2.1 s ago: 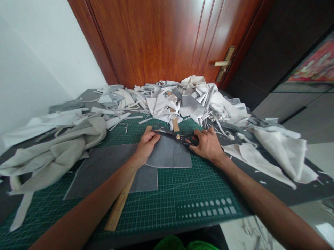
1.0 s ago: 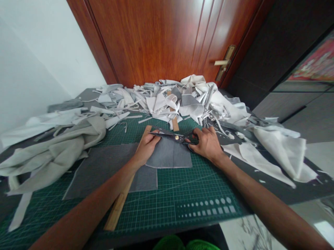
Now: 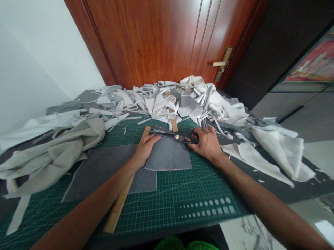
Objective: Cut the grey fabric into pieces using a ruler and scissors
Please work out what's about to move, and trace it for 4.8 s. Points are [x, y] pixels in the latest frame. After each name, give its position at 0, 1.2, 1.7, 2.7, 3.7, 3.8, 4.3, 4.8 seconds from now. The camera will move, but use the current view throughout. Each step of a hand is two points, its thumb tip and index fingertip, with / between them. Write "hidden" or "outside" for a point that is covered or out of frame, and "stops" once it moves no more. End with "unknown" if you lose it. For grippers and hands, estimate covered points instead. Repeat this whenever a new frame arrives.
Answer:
black-handled tailor's scissors: [177, 137] [176, 137] [191, 124] [179, 136] stops
left hand: [162, 135]/[161, 141] [160, 135]/[160, 138] [159, 134]/[157, 139] [162, 136]/[162, 140] [163, 137]/[163, 140] [163, 137]/[163, 140] [164, 139]/[165, 140] [167, 141]/[166, 139]
right hand: [188, 139]/[193, 138] [187, 139]/[192, 139] [192, 134]/[199, 140] [190, 137]/[195, 136] [193, 136]/[195, 133] stops

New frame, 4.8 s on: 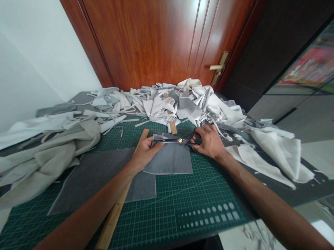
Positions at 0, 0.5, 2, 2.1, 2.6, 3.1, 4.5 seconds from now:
left hand: [166, 144]/[165, 141] [167, 147]/[166, 143] [166, 146]/[162, 144] [166, 147]/[161, 144] [165, 144]/[160, 145] [166, 144]/[162, 143] [162, 142]/[159, 144]

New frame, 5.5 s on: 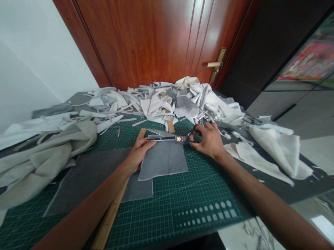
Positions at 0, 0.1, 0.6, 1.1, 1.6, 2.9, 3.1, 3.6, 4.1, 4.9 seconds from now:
small grey fabric piece: [164, 158] [164, 158] [164, 158] [164, 157] [165, 157] [164, 156] [164, 154] [158, 151] [159, 153] [162, 156]
left hand: [159, 141]/[157, 144] [159, 141]/[157, 144] [159, 142]/[159, 140] [160, 143]/[156, 145] [160, 142]/[155, 147] [159, 138]/[158, 143] [158, 137]/[158, 141] [153, 134]/[152, 137] [158, 138]/[155, 138] [161, 142]/[159, 142]
right hand: [192, 137]/[194, 135] [192, 137]/[195, 134] [192, 137]/[195, 134] [192, 138]/[194, 136] [193, 138]/[195, 135] [191, 139]/[196, 141] [192, 137]/[198, 139] [189, 141]/[191, 138] [185, 142]/[187, 138] [186, 137]/[189, 136]

